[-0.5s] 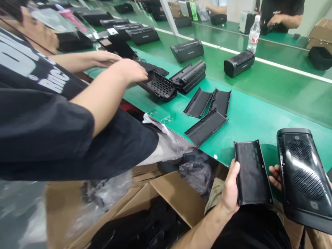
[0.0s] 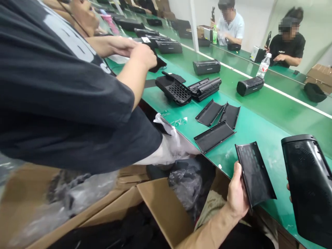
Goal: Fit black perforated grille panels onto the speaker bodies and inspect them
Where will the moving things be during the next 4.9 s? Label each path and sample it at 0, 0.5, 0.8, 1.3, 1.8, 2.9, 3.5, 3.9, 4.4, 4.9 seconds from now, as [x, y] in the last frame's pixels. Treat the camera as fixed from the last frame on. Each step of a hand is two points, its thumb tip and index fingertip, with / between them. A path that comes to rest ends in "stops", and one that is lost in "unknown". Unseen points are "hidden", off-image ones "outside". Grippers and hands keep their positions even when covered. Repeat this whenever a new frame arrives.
black speaker body: [306, 190] [309, 183] [299, 181] [283, 174] [278, 174] [287, 152] [317, 168] [299, 156] [298, 166] [285, 167]
black perforated grille panel: [255, 173] [253, 171] [254, 174] [258, 180] [261, 177] hidden hidden hidden [306, 149] [282, 179]
left hand: [241, 162]/[258, 159] [241, 164]/[246, 156] [245, 166]/[251, 154] [253, 172]/[260, 153] [255, 172]/[262, 150] [277, 156]/[273, 125] [274, 156]/[275, 115] [275, 144]/[274, 117] [274, 175]/[269, 131] [273, 152]/[263, 136]

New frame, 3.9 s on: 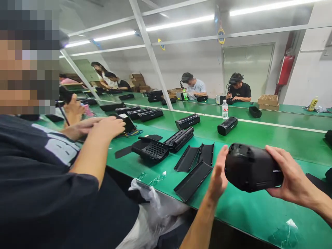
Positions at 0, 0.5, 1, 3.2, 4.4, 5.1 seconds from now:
black speaker body: [253, 168] [255, 179] [259, 186] hidden hidden [293, 134]
black perforated grille panel: hidden [256, 162] [261, 197] hidden hidden hidden
black perforated grille panel: [193, 181] [193, 181] [193, 181] [204, 189] [237, 202] [236, 202]
left hand: [224, 167]/[232, 145] [239, 192]/[229, 158] [241, 173]/[237, 162] [186, 193]/[192, 194] [223, 212]/[221, 202] [217, 205]/[221, 201]
right hand: [267, 182]/[262, 148] [281, 190]/[278, 156] [275, 170]/[271, 169] unknown

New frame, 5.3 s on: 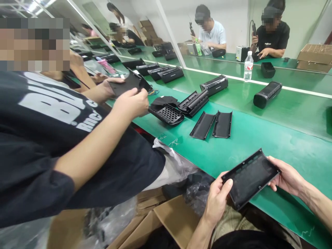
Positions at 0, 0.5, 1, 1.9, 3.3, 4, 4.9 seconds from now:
black speaker body: [267, 95] [267, 95] [267, 116] [267, 171] [281, 163] [280, 151] [282, 169]
black perforated grille panel: [251, 178] [246, 182] [234, 170] [242, 177] [284, 141] hidden hidden
left hand: [232, 180]/[235, 174] [237, 163]/[261, 181] [223, 162]/[247, 175] [233, 162]/[266, 149] [237, 173]/[227, 118] [246, 160]/[253, 133] [250, 172]/[241, 139]
right hand: [265, 159]/[263, 169] [256, 136]/[254, 144] unknown

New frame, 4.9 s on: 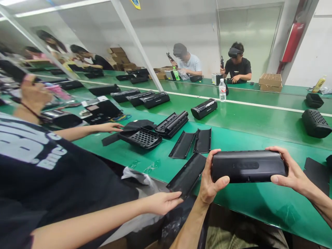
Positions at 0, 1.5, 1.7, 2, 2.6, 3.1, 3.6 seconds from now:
black speaker body: [249, 167] hidden hidden [270, 121] stops
black perforated grille panel: [187, 176] [195, 174] [209, 178] [224, 189] [221, 186] [224, 188] [225, 188]
left hand: [227, 177]/[218, 151] [180, 179]/[186, 178] [190, 185]/[197, 182] [207, 193]/[213, 193] [210, 193]/[212, 191] [211, 196]/[212, 193] [212, 197]/[213, 193]

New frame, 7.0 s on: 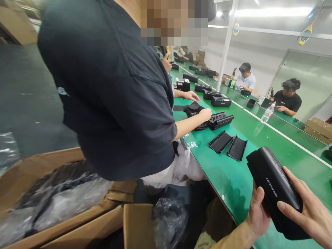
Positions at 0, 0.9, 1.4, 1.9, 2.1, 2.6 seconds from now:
black speaker body: [275, 188] [279, 178] [302, 194] [308, 183] [309, 197] [302, 204]
black perforated grille panel: [262, 198] [283, 165] [297, 179] hidden hidden hidden
left hand: [259, 188]/[268, 174] [264, 178]/[259, 160] [263, 177]/[264, 147] [275, 184]/[286, 182] [272, 203]/[263, 159] [264, 195]/[260, 166]
right hand: [281, 200]/[282, 170] [275, 206]/[296, 189] [301, 226]/[314, 201] [292, 204]/[313, 175] [300, 213]/[294, 180] [310, 236]/[313, 200]

